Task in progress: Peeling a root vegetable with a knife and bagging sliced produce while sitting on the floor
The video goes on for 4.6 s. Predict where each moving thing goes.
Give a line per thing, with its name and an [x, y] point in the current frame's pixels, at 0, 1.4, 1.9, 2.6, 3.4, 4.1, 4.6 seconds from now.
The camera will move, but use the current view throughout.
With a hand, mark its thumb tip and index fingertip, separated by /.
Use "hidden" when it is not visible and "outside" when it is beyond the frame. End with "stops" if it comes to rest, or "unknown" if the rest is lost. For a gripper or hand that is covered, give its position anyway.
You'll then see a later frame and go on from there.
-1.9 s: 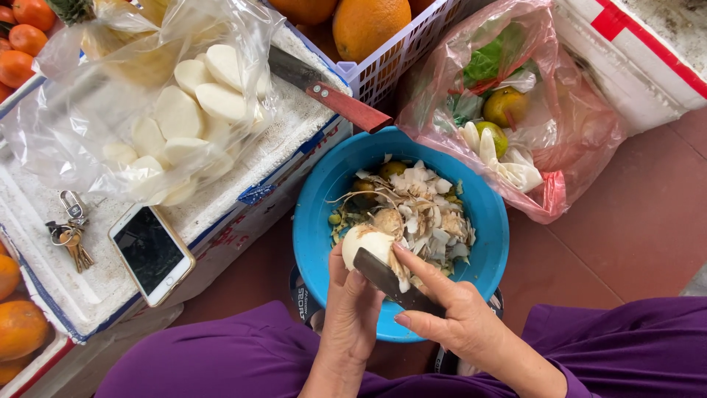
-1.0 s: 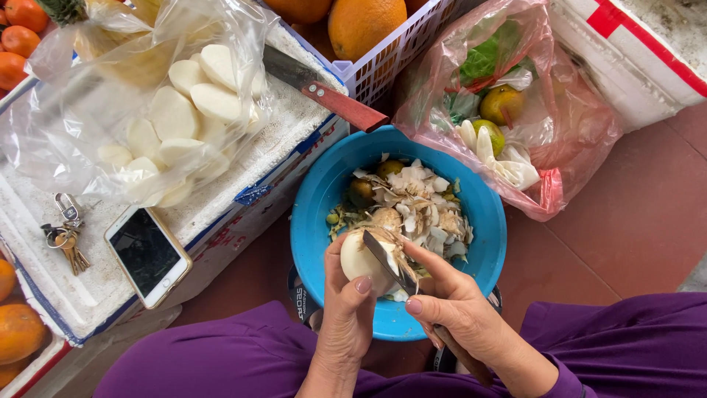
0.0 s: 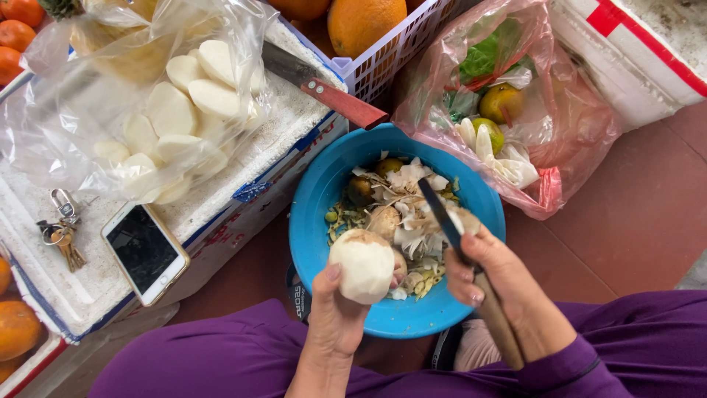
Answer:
white peeled jicama: [361, 265] [366, 261] [363, 252] [362, 257] [383, 263] stops
dark knife with brown wooden handle: [471, 271] [422, 271] [432, 306] [427, 307] [447, 306] [438, 290] [455, 285]
left hand: [342, 267]/[370, 235] [345, 260]/[366, 235] [329, 247]/[364, 232] [329, 250]/[357, 232] [379, 279]/[378, 235] [402, 295]/[372, 233] [405, 292]/[373, 230]
right hand: [463, 234]/[448, 230] [400, 281]/[401, 225] [409, 321]/[415, 254] [403, 320]/[406, 254] [429, 326]/[427, 255] [419, 309]/[415, 247] [446, 305]/[435, 233]

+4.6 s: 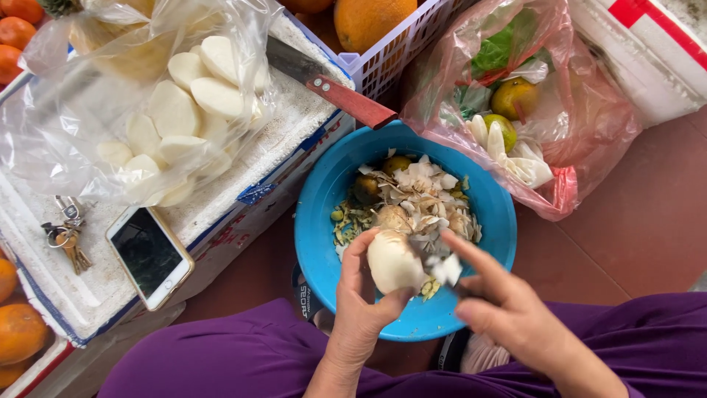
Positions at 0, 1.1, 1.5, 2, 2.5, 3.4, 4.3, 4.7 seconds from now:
dark knife with brown wooden handle: [464, 290] [477, 284] [451, 308] [487, 296] [463, 306] [462, 307] [481, 300] [462, 316]
left hand: [412, 297]/[379, 231] [408, 307]/[388, 238] [394, 293]/[380, 232] [416, 309]/[383, 227] [418, 304]/[367, 225] [420, 298]/[350, 223] [423, 301]/[363, 230] [419, 303]/[343, 221]
right hand: [455, 310]/[443, 235] [466, 259]/[439, 231] [434, 326]/[436, 249] [477, 279]/[452, 235] [443, 325]/[437, 255] [441, 327]/[444, 254] [479, 264]/[453, 256] [449, 338]/[446, 255]

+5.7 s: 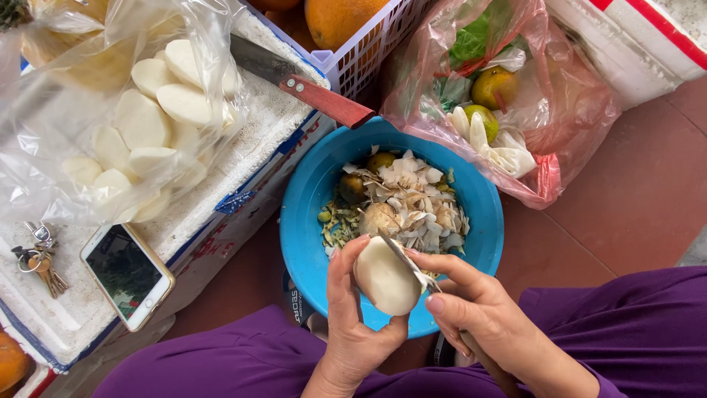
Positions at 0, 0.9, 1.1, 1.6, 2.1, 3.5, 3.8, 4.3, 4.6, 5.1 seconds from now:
white peeled jicama: [388, 275] [380, 264] [375, 259] [388, 263] [395, 266] [382, 273] [386, 276] [371, 266] stops
dark knife with brown wooden handle: [449, 312] [454, 284] [438, 309] [454, 275] [446, 281] [461, 314] [455, 308] [459, 304] [449, 312] [443, 307]
left hand: [404, 309]/[343, 243] [392, 308]/[323, 224] [394, 304]/[320, 223] [402, 306]/[327, 224] [422, 306]/[342, 232] [409, 312]/[311, 230] [412, 313]/[322, 235] [361, 306]/[325, 224] [351, 298]/[355, 230] [357, 299]/[360, 234]
right hand: [433, 302]/[408, 255] [449, 307]/[442, 220] [422, 331]/[422, 246] [449, 247]/[435, 201] [425, 280]/[428, 205] [457, 332]/[445, 246] [439, 327]/[440, 245] [454, 321]/[443, 241] [430, 333]/[431, 253] [423, 327]/[420, 248]

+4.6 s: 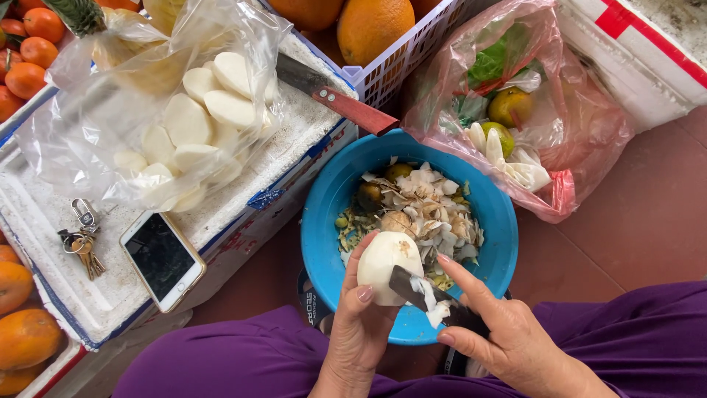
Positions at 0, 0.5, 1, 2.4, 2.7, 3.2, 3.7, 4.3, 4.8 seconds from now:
white peeled jicama: [389, 268] [391, 267] [387, 264] [397, 276] [401, 278] [389, 270] [395, 281] [391, 279] [382, 269]
dark knife with brown wooden handle: [461, 316] [456, 311] [450, 309] [447, 288] [478, 282] [455, 302] [465, 307] [477, 298] [450, 314]
left hand: [370, 293]/[373, 233] [375, 295]/[378, 238] [369, 282]/[380, 238] [390, 301]/[391, 249] [376, 288]/[399, 246] [360, 273]/[379, 244] [360, 272]/[391, 246] [357, 263]/[402, 253] [351, 257]/[389, 247]
right hand: [442, 335]/[445, 259] [435, 329]/[435, 254] [432, 330]/[432, 251] [428, 301]/[427, 236] [465, 253]/[440, 220] [437, 319]/[439, 249] [460, 321]/[444, 250] [468, 297]/[448, 239] [433, 333]/[438, 260]

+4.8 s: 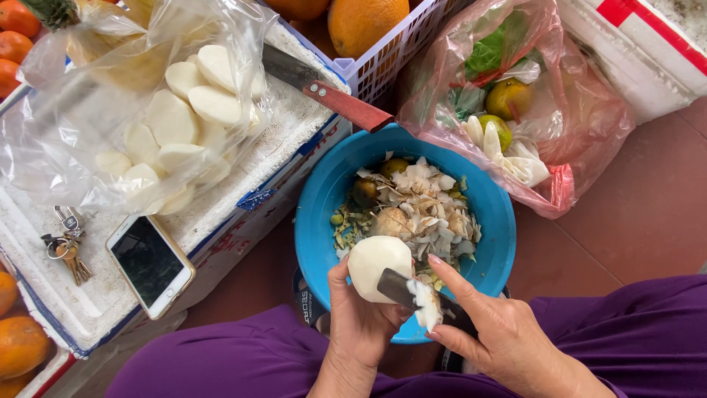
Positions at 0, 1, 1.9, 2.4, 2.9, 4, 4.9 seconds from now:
white peeled jicama: [380, 269] [381, 271] [385, 279] [377, 266] [378, 266] [381, 292] [385, 293]
dark knife with brown wooden handle: [451, 314] [477, 292] [441, 286] [448, 328] [436, 302] [475, 311] [475, 263]
left hand: [347, 257]/[387, 245] [349, 257]/[396, 248] [360, 270]/[387, 250] [342, 261]/[381, 244] [354, 269]/[374, 247] [350, 274]/[399, 260] [357, 270]/[397, 251]
right hand: [434, 333]/[437, 259] [462, 262]/[440, 225] [428, 298]/[427, 232] [428, 348]/[434, 272] [417, 316]/[423, 243] [461, 300]/[440, 238] [463, 289]/[473, 206]

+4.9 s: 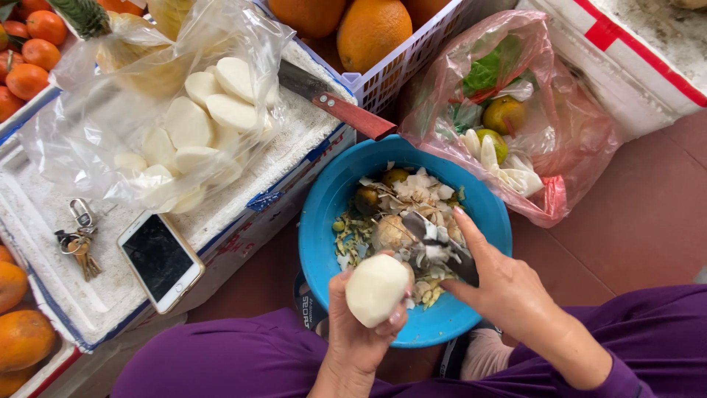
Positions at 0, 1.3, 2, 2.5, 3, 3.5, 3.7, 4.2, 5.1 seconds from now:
white peeled jicama: [378, 290] [400, 259] [423, 268] [402, 258] [346, 240] [325, 243] stops
dark knife with brown wooden handle: [463, 263] [526, 255] [618, 246] [577, 276] [425, 300] [395, 295] [391, 295] [388, 293] [382, 293]
left hand: [352, 268]/[390, 250] [374, 249]/[400, 232] [388, 263]/[418, 235] [378, 279]/[370, 211] [338, 265]/[332, 211] [323, 264]/[323, 214] [325, 265]/[329, 218] [329, 271]/[330, 220] [336, 284]/[322, 214]
right hand: [452, 288]/[462, 210] [524, 252]/[526, 265] [617, 273]/[630, 234] [565, 302]/[587, 214] [427, 304]/[408, 223] [391, 290]/[373, 218] [385, 295]/[370, 218] [374, 293]/[369, 213] [368, 296]/[368, 208]

